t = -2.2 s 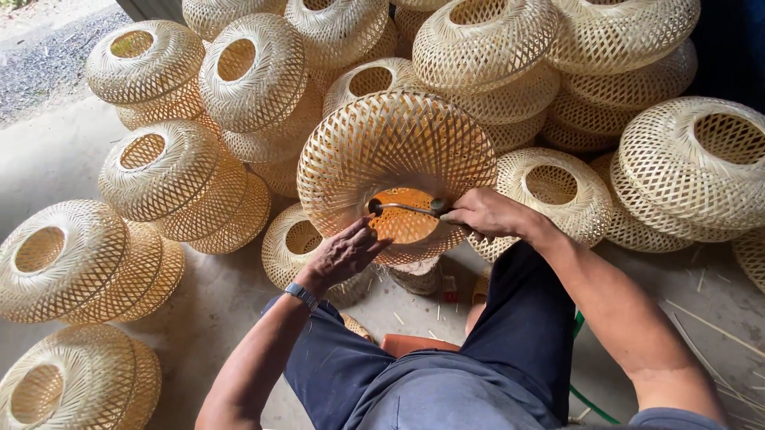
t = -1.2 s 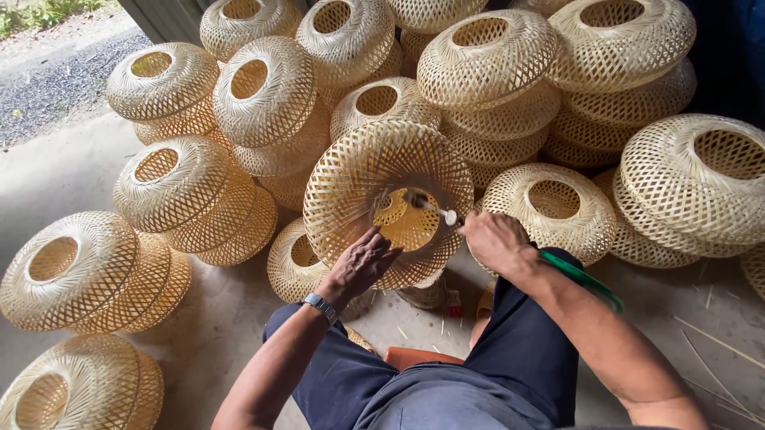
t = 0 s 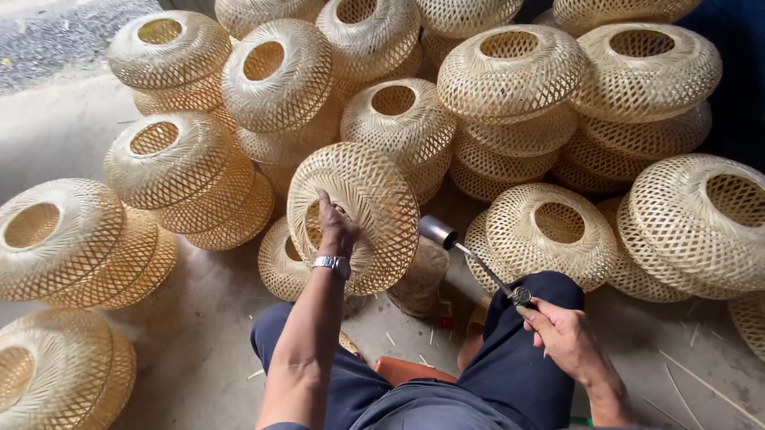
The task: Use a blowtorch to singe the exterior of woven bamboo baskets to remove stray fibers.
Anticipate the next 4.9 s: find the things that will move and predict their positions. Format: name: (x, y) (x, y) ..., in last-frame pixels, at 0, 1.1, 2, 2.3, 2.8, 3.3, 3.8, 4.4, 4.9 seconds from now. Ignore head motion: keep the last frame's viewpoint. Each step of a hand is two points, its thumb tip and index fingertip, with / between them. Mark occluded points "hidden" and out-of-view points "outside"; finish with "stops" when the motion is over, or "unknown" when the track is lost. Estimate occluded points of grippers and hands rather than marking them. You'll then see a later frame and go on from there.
gas blowtorch with green hose: (488, 270) (474, 263) (472, 263) (478, 251) (479, 253) (474, 251) (447, 251) (439, 224) (432, 239)
round woven bamboo basket: (354, 219) (335, 209) (321, 184) (315, 163) (326, 147) (301, 142) (287, 169) (263, 168) (261, 163)
left hand: (319, 189)/(334, 198) (295, 207)/(311, 199) (274, 194)/(294, 177) (266, 188)/(291, 171) (253, 164)/(290, 152) (244, 165)/(280, 150) (243, 176)/(262, 174) (217, 176)/(243, 185) (213, 178)/(243, 188)
right hand: (525, 312)/(517, 302) (504, 299)/(504, 313) (507, 291)/(504, 307) (510, 289)/(506, 303) (500, 298)/(505, 297) (496, 288)/(506, 289) (473, 273)/(493, 271) (465, 258)/(483, 253) (460, 264)/(479, 258)

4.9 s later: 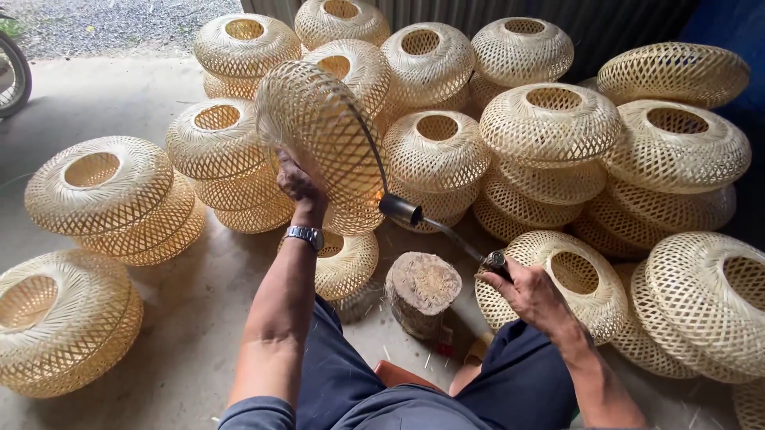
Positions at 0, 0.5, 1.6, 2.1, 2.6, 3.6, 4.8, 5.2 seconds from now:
gas blowtorch with green hose: (464, 244) (464, 235) (474, 230) (482, 230) (515, 213) (455, 243) (488, 265) (490, 264)
round woven bamboo basket: (320, 146) (323, 155) (350, 199) (348, 196) (345, 183) (347, 213) (346, 162) (340, 141)
left hand: (277, 148)/(298, 164) (306, 158)/(310, 158) (402, 230)/(388, 197) (399, 235)/(393, 219) (379, 229)/(375, 209) (353, 217)/(339, 200) (298, 172)/(319, 160) (288, 166)/(316, 153)
right hand: (486, 271)/(504, 271) (489, 266)/(507, 266) (493, 268)/(511, 265) (502, 269)/(521, 267) (530, 254)/(552, 258) (478, 272)/(499, 274) (511, 304)/(528, 310) (515, 296)/(525, 303)

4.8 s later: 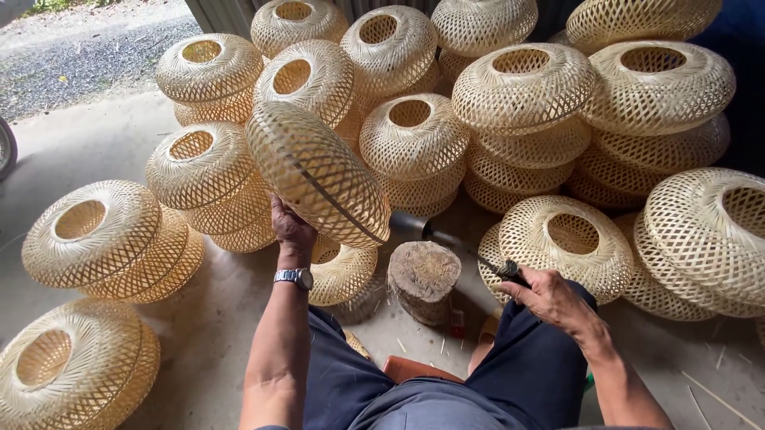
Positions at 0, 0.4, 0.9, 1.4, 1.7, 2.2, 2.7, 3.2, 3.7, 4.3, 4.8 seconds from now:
gas blowtorch with green hose: (472, 253) (474, 253) (463, 238) (458, 182) (456, 170) (434, 178) (431, 178) (428, 178) (421, 181) (413, 177) (424, 143)
round woven bamboo basket: (318, 174) (307, 155) (314, 165) (316, 176) (313, 183) (310, 195) (304, 183) (293, 191) (285, 194) (302, 207) (308, 232)
left hand: (270, 193)/(290, 177) (259, 189)/(284, 172) (268, 177)/(290, 175) (270, 181)/(291, 175) (264, 181)/(289, 175) (251, 190)/(281, 182) (253, 198)/(280, 189) (245, 208)/(258, 203) (243, 215)/(266, 221) (259, 210)/(270, 230) (258, 237)/(271, 239)
right hand: (501, 289)/(519, 292) (502, 281)/(515, 285) (492, 273)/(511, 275) (484, 214)/(499, 214) (482, 197)/(502, 197) (474, 200)/(487, 204) (472, 200)/(481, 202) (471, 201)/(483, 203) (463, 203)/(468, 202) (453, 189)/(462, 188) (464, 160)/(471, 164)

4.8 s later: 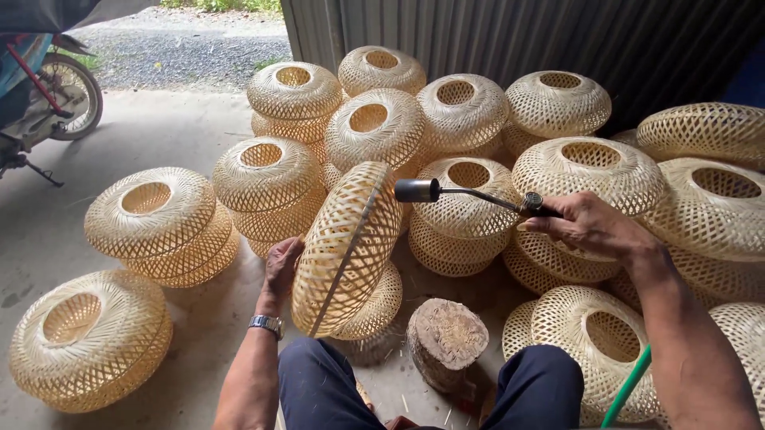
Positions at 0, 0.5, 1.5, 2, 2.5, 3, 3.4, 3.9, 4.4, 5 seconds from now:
gas blowtorch with green hose: (490, 198) (516, 197) (510, 212) (498, 237) (488, 210) (504, 249) (489, 267) (478, 294) (460, 242) (472, 238)
round woven bamboo basket: (347, 248) (344, 264) (341, 272) (325, 258) (319, 268) (313, 254) (317, 244) (311, 238) (332, 245) (335, 255)
left hand: (300, 240)/(311, 246) (290, 254)/(310, 253) (289, 309)/(309, 302) (285, 326)/(307, 316) (278, 328)/(301, 315) (276, 328)/(300, 313) (278, 331)/(304, 314) (295, 286)/(318, 270) (293, 285)/(314, 268) (292, 300)/(313, 289)
right hand: (528, 225)/(532, 230) (557, 224)/(556, 225) (552, 234)/(552, 235) (540, 255)/(538, 253) (525, 235)/(531, 235) (540, 275)/(544, 278) (525, 286)/(524, 284) (518, 312)/(514, 309) (499, 273)/(501, 269) (507, 264)/(506, 259)

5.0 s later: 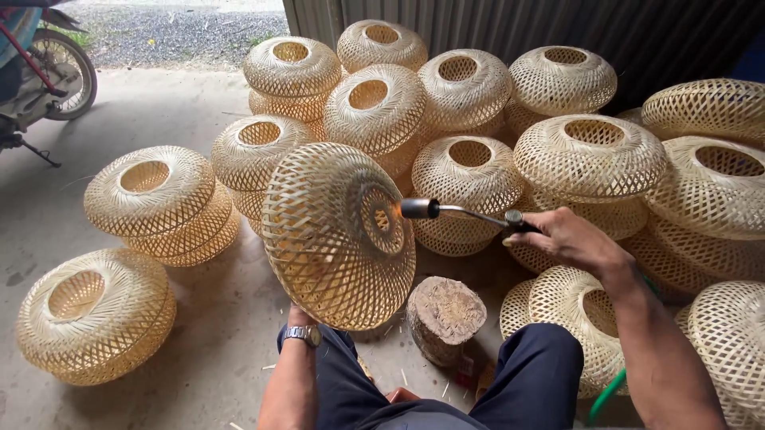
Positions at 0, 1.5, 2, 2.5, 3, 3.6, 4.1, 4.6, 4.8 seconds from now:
gas blowtorch with green hose: (478, 215) (496, 269) (455, 207) (455, 245) (464, 249) (466, 244) (499, 256) (527, 216) (506, 245)
round woven bamboo basket: (339, 235) (320, 217) (352, 237) (348, 232) (334, 223) (331, 218) (311, 206) (340, 232) (346, 222)
left hand: (297, 279)/(318, 268) (302, 265)/(321, 251) (306, 250)/(318, 242) (304, 248)/(313, 238) (304, 247)/(315, 237) (306, 270)/(320, 259) (298, 263)/(315, 252) (303, 238)/(321, 227) (298, 244)/(318, 234)
right hand: (513, 240)/(511, 236) (533, 293)/(532, 297) (496, 236)/(493, 229) (499, 266)/(490, 256) (500, 279)/(494, 268) (506, 274)/(503, 270) (530, 286)/(534, 287) (563, 248)/(570, 264) (549, 272)/(546, 273)

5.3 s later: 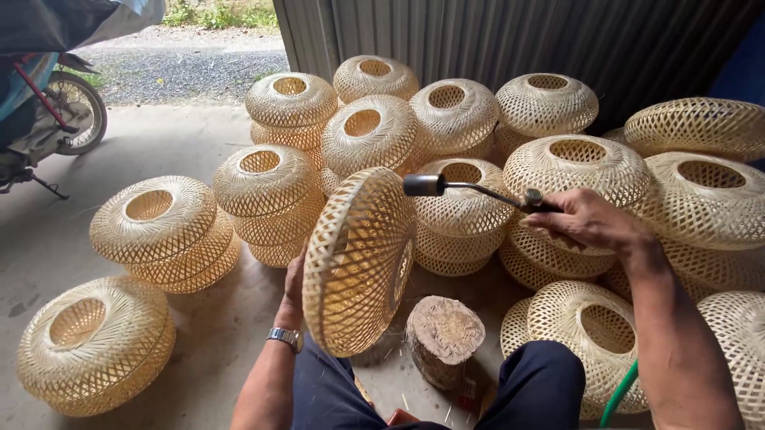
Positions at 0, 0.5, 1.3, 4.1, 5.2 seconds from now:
gas blowtorch with green hose: (493, 195) (465, 270) (441, 243) (479, 172) (452, 225)
round woven bamboo basket: (360, 260) (334, 241) (304, 245) outside hidden
round woven bamboo basket: (349, 287) (349, 287) (349, 287) (349, 287) (336, 301)
left hand: (301, 249)/(325, 246) (276, 238)/(301, 232) (336, 239)/(333, 228) (303, 326)/(301, 322) (347, 315)/(346, 313)
right hand: (529, 221)/(529, 229) (509, 294)/(504, 297) (472, 267)/(472, 266) (492, 215)/(500, 203) (467, 249)/(476, 232)

